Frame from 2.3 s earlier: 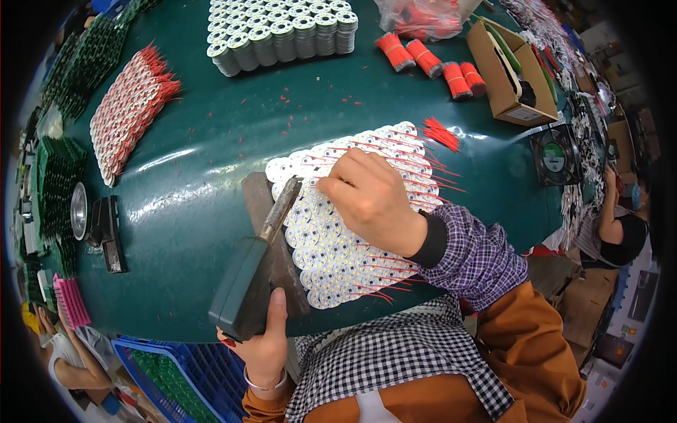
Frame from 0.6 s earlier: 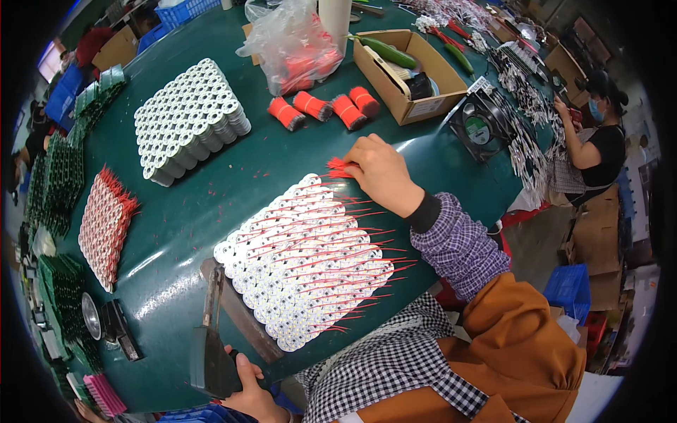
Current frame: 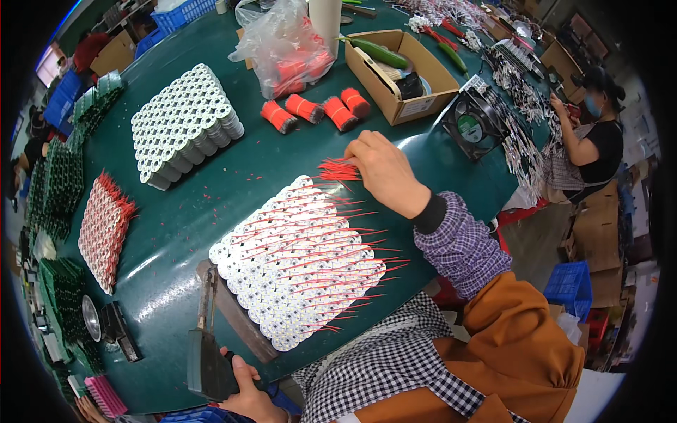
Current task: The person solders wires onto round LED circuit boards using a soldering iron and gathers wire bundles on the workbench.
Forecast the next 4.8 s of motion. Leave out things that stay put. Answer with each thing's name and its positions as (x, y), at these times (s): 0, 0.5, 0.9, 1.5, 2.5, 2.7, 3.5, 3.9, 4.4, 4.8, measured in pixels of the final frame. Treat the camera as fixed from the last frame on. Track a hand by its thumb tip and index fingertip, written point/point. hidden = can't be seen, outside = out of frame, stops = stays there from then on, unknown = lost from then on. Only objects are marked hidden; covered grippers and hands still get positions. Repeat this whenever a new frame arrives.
dark green soldering gun: (208, 349) (215, 358) (229, 351) (244, 340) (243, 351) (246, 349) (234, 361) (245, 363) (257, 354) (248, 365)
small bunch of short red wires: (341, 168) (369, 172) (258, 267) (258, 266) (257, 273) (258, 273) (257, 274) (270, 280) stops
left hand: (231, 357)/(211, 349) (239, 364)/(224, 357) (254, 362)/(227, 349) (266, 352)/(252, 345) (264, 362)/(245, 354) (267, 360)/(250, 353) (259, 367)/(244, 362) (267, 371)/(246, 362) (276, 366)/(262, 360) (270, 371)/(259, 368)
right hand: (359, 161)/(355, 156) (384, 177)/(381, 176) (278, 265)/(264, 264) (280, 268)/(272, 266) (276, 274)/(266, 272) (278, 275)/(268, 272) (276, 274)/(271, 272) (289, 283)/(281, 279) stops

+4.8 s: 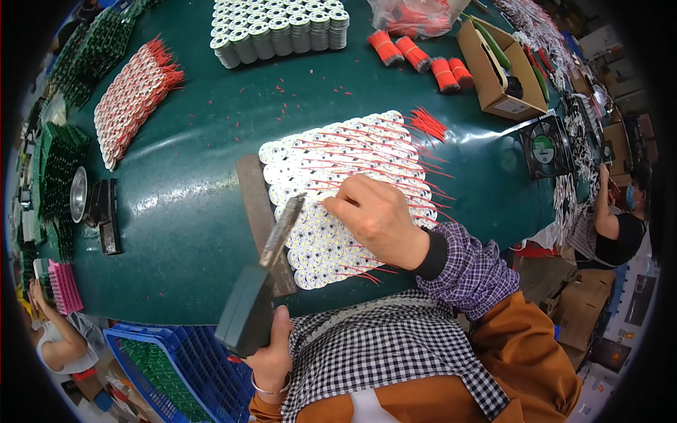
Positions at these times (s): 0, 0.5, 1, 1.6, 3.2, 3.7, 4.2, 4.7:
dark green soldering gun: (253, 294) (259, 298) (264, 295) (241, 301) (240, 298) (237, 306) (240, 309) (249, 311)
small bunch of short red wires: hidden hidden hidden hidden (456, 143) (452, 149) (449, 155) (449, 159)
left hand: (277, 309)/(264, 301) (277, 314)/(261, 301) (287, 314)/(273, 307) (267, 312)/(246, 295) (270, 315)/(255, 323) (268, 319)/(263, 312) (267, 324)/(243, 307) (278, 327)/(253, 310)
right hand: (343, 213)/(340, 208) (339, 218)/(336, 216) (335, 214)/(333, 213) (409, 156)/(409, 153) (471, 159)/(468, 155) (468, 164)/(466, 163) (463, 166)/(462, 166) (461, 176)/(459, 168)

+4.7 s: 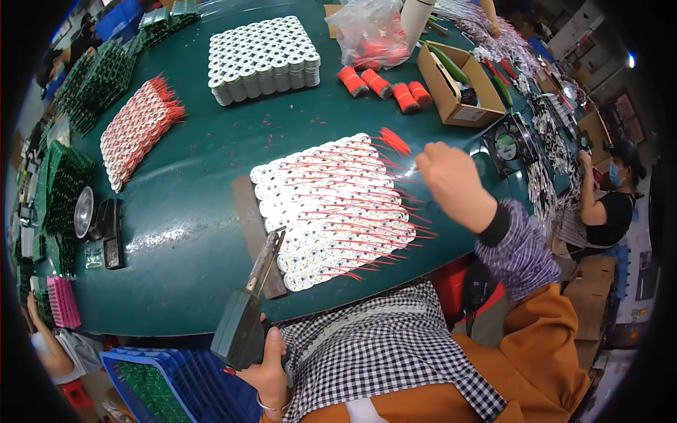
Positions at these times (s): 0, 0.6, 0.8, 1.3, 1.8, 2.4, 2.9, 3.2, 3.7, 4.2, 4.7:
dark green soldering gun: (243, 315) (255, 312) (260, 311) (269, 309) (257, 321) (265, 317) (266, 317) (254, 330) (263, 320) stops
small bunch of short red wires: (414, 167) (307, 234) (309, 234) (311, 233) (309, 235) (306, 241) stops
left hand: (271, 330)/(248, 315) (277, 328)/(255, 313) (278, 328)/(258, 312) (285, 325)/(271, 315) (278, 334)/(263, 323) (280, 334)/(265, 321) (287, 334)/(276, 328) (276, 343)/(259, 330) (279, 336)/(265, 323) (288, 332)/(275, 327) (287, 334)/(274, 328)
right hand: (427, 181)/(424, 174) (328, 241)/(316, 232) (329, 243)/(317, 232) (326, 242)/(321, 233) (327, 243)/(320, 232) (326, 249)/(317, 240) stops

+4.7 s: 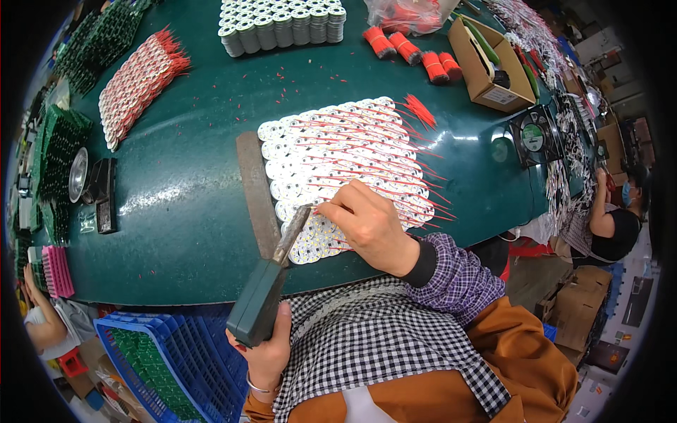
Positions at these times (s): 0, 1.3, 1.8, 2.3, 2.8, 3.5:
dark green soldering gun: (262, 289) (270, 299) (256, 311) (265, 310) (267, 309) (253, 330)
small bunch of short red wires: (315, 209) (329, 219) (329, 225) (325, 229) (324, 228) (319, 247)
left hand: (285, 309)/(272, 302) (290, 317)/(278, 308) (276, 327)/(256, 309) (279, 327)/(266, 311) (282, 327)/(268, 315) (271, 344)/(251, 327)
right hand: (334, 218)/(330, 211) (348, 230)/(341, 221) (349, 234)/(342, 226) (346, 239)/(337, 230) (345, 237)/(334, 228) (339, 256)/(331, 249)

